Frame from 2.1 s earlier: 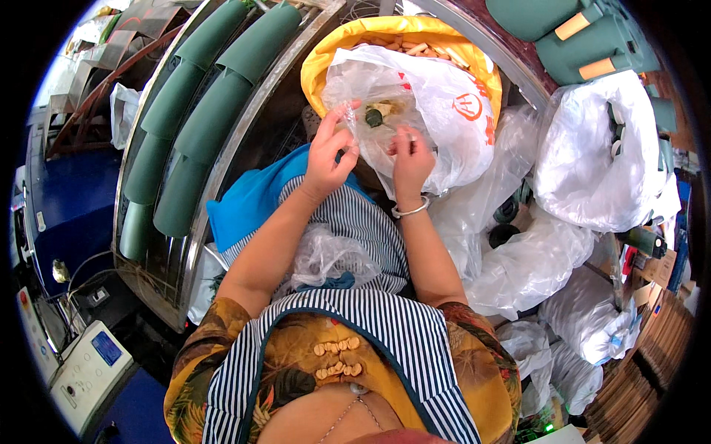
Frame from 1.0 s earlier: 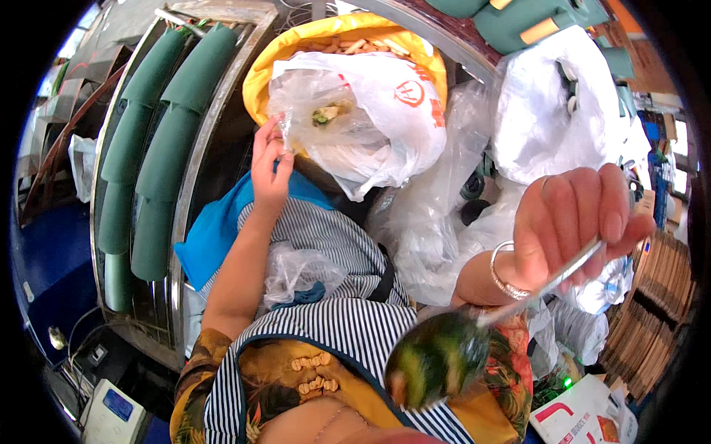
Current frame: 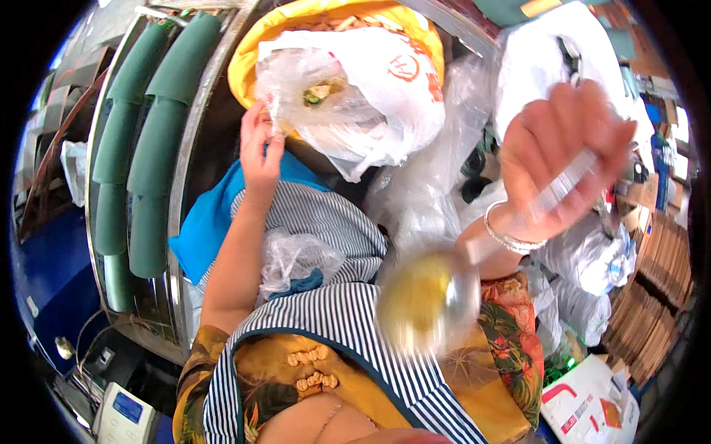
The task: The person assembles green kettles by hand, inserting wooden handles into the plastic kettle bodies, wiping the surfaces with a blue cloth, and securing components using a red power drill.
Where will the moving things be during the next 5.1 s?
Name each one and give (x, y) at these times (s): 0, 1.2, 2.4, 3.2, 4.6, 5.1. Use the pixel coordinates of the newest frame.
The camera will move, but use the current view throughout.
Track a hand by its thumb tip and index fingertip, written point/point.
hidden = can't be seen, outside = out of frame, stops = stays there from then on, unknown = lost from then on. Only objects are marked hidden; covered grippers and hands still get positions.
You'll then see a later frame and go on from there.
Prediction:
green plastic kettle body: hidden (268, 347) (225, 319) (233, 301) (154, 290) (148, 305)
green plastic kettle body: (140, 62) (140, 62) (140, 62) (140, 62) (140, 62) (154, 57)
left hand: (277, 136)/(280, 138) (281, 345)/(281, 346) (232, 365)/(227, 351) (229, 328)/(223, 312) (140, 314)/(133, 321) (186, 263)/(192, 246)
right hand: (615, 115)/(588, 129) (275, 258)/(255, 233) (236, 362)/(211, 358) (250, 348)/(224, 353) (152, 193)/(136, 182) (151, 35)/(164, 11)

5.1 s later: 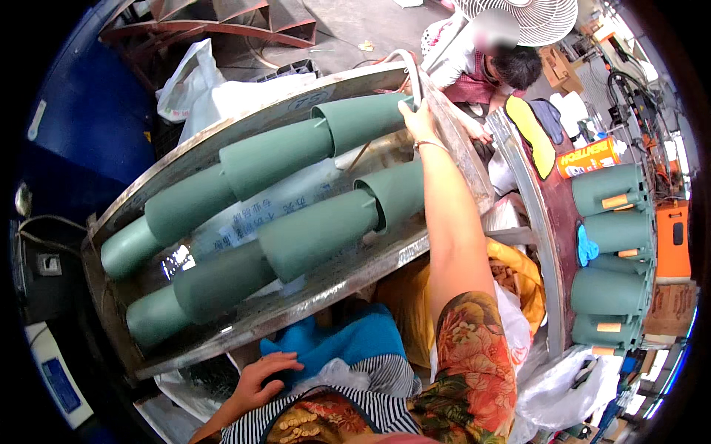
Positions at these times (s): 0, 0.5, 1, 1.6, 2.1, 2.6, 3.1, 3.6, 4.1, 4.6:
green plastic kettle body: (364, 119) (363, 88) (376, 257) (312, 293) (298, 254) (406, 258) (340, 261) (291, 281) (325, 261) (347, 280)
blue cloth: (585, 246) (585, 246) (585, 246) (585, 246) (568, 221) (391, 301) (415, 257) (383, 277) (580, 230) (585, 253)
left hand: (288, 384)/(297, 370) (313, 401)/(322, 386) (344, 442)/(353, 433) (313, 268)/(309, 231) (255, 296)/(245, 271) (351, 338)/(339, 328) (337, 371)/(318, 373) (208, 311)/(227, 301) (290, 370)/(275, 357) (314, 314)/(306, 290)
right hand: (391, 104)/(416, 95) (394, 76)/(405, 65) (402, 268)/(414, 255) (378, 359)/(369, 352) (568, 226)/(573, 223) (375, 336)/(370, 312) (415, 259)/(384, 227) (406, 274)/(370, 246) (568, 236)/(575, 234) (491, 267)/(490, 264)

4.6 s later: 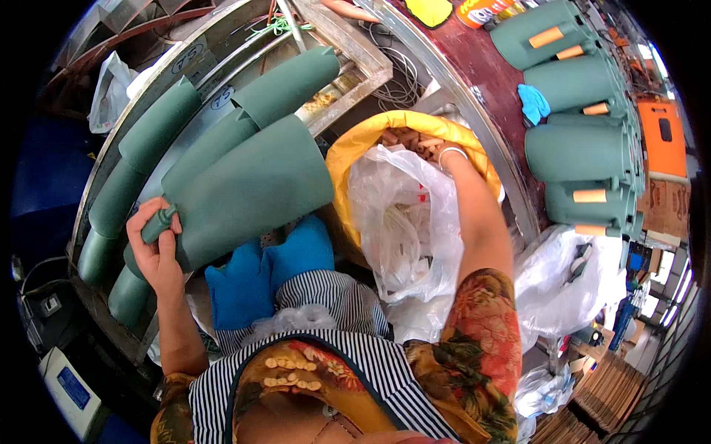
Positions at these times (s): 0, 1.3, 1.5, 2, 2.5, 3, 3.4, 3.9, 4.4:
green plastic kettle body: (239, 191) (258, 328) (274, 295) (227, 265) (225, 286) (262, 267) (212, 277) (181, 299) (165, 347)
wooden handle: hidden (247, 360) (228, 368) (163, 268) (165, 298) (205, 254) (154, 277) (130, 295) (126, 310)
round green kettle base: hidden hidden hidden (470, 295) (469, 304) (468, 317) (367, 327) (376, 321) (211, 350)
left hand: (171, 221)/(158, 202) (245, 357)/(210, 346) (225, 347)/(197, 337) (163, 296)/(152, 286) (167, 322)/(157, 315) (199, 280)/(190, 274) (157, 301)/(150, 292) (136, 316)/(131, 305) (129, 332)/(121, 314)
right hand: (440, 152)/(440, 149) (264, 359)/(253, 347) (249, 365)/(254, 338) (462, 297)/(462, 297) (441, 280)/(444, 280) (492, 324)/(498, 313) (374, 347)/(380, 329) (376, 327)/(386, 307) (234, 369)/(197, 334)

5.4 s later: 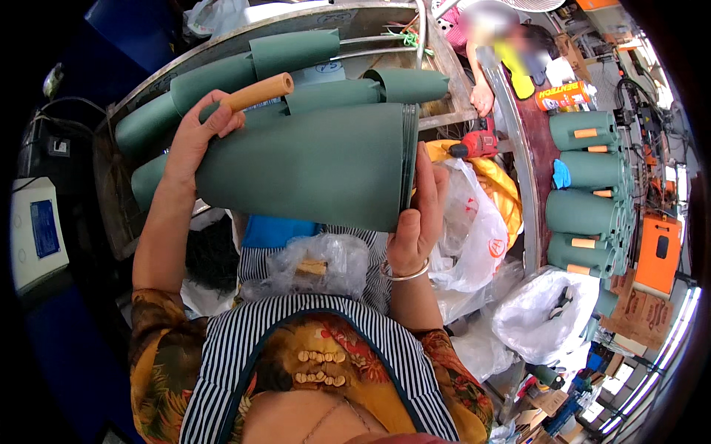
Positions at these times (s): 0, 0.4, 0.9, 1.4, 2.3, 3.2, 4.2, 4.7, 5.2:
green plastic kettle body: (306, 164) (319, 178) (328, 149) (325, 158) (327, 171) (347, 220) (377, 214) stops
wooden handle: (257, 93) (282, 115) (267, 116) (273, 129) (280, 135) (316, 161) hidden hidden hidden
round green kettle base: (409, 166) (413, 184) (411, 133) (408, 140) (410, 157) (441, 211) (444, 196) stops
red power drill: (478, 142) (478, 142) (465, 161) (462, 161) (470, 153) (471, 151) (451, 198) (454, 198) (466, 196)
left hand: (226, 102)/(228, 114) (255, 118)/(256, 131) (253, 128)/(247, 124) (258, 139)/(251, 133) (265, 145)/(257, 137) (301, 169)/(289, 158) (419, 189)/(412, 182) (424, 185)/(410, 181) (406, 162)/(404, 157)
right hand: (404, 210)/(417, 148) (403, 237)/(404, 175) (470, 138)/(492, 132) (470, 142)/(493, 132) (470, 126)/(486, 119) (484, 154)/(484, 135) (450, 241)/(443, 228) (441, 225)/(459, 223) (469, 223)/(475, 218)

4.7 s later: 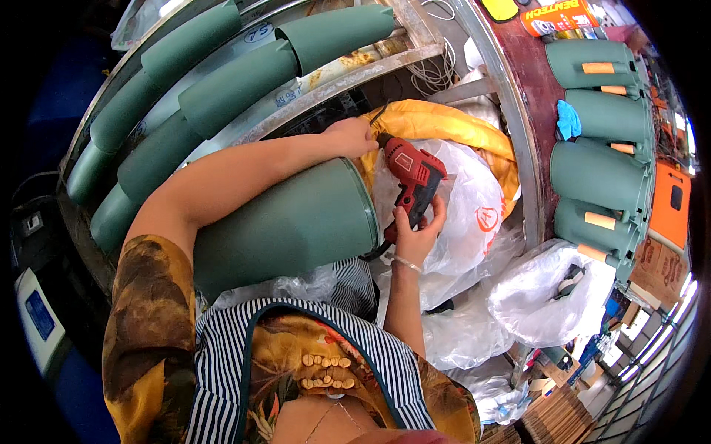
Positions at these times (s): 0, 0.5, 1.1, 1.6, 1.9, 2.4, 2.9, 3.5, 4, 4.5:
red power drill: (413, 169) (429, 166) (441, 150) (425, 153) (434, 152) (436, 155) (429, 154) (424, 153) (517, 173) (564, 113)
left hand: (378, 152)/(363, 147) (360, 122)/(359, 115) (369, 139)/(361, 124) (370, 133)/(363, 116) (371, 136)/(368, 110) (410, 160)/(445, 130) (367, 122)/(367, 99) (359, 144)/(358, 124) (379, 125)/(389, 100) (389, 107)/(386, 103)
right hand: (403, 205)/(429, 197) (438, 201)/(449, 191) (463, 186)/(472, 172) (442, 200)/(457, 181) (454, 188)/(463, 181) (443, 185)/(451, 179) (444, 184)/(442, 177) (438, 186)/(441, 174) (525, 228)/(525, 201) (577, 158)/(559, 131)

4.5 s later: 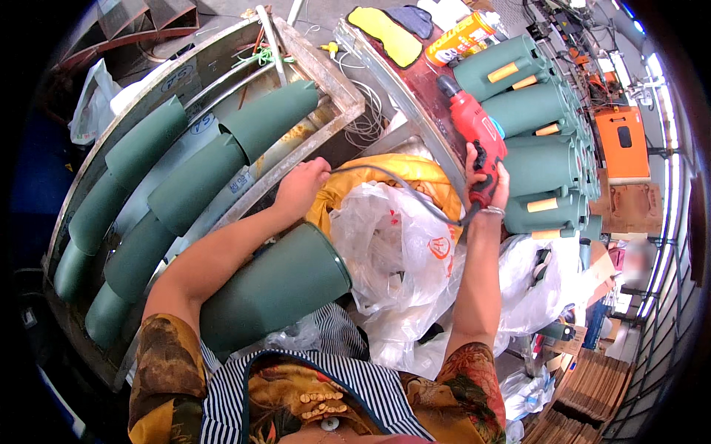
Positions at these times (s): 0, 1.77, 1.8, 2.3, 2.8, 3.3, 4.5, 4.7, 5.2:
green plastic kettle body: (278, 286) (261, 344) (262, 348) (318, 356) (329, 347) (293, 311) (331, 267) (296, 275) (280, 272)
wooden handle: hidden (211, 308) (211, 312) (318, 405) (337, 409) (213, 329) (284, 352) (263, 355) (247, 348)
round green kettle base: (334, 255) (341, 359) (343, 366) (394, 335) (405, 332) (372, 287) hidden hidden hidden
green kettle lid with white band: hidden hidden hidden hidden hidden hidden (409, 336) (392, 347) (375, 352)
left hand: (327, 176)/(324, 172) (196, 330)/(200, 312) (192, 334)/(199, 316) (288, 429)/(273, 418) (299, 428)/(312, 429) (210, 370)/(185, 332) (308, 352)/(321, 345) (292, 355)/(308, 338) (282, 352)/(297, 332)
right hand: (502, 161)/(479, 143) (356, 373)/(340, 332) (359, 380)/(341, 340) (409, 330)/(377, 298) (424, 307)/(389, 284) (528, 258)/(526, 252) (455, 331)/(458, 326) (426, 343)/(443, 331) (411, 345)/(367, 371)

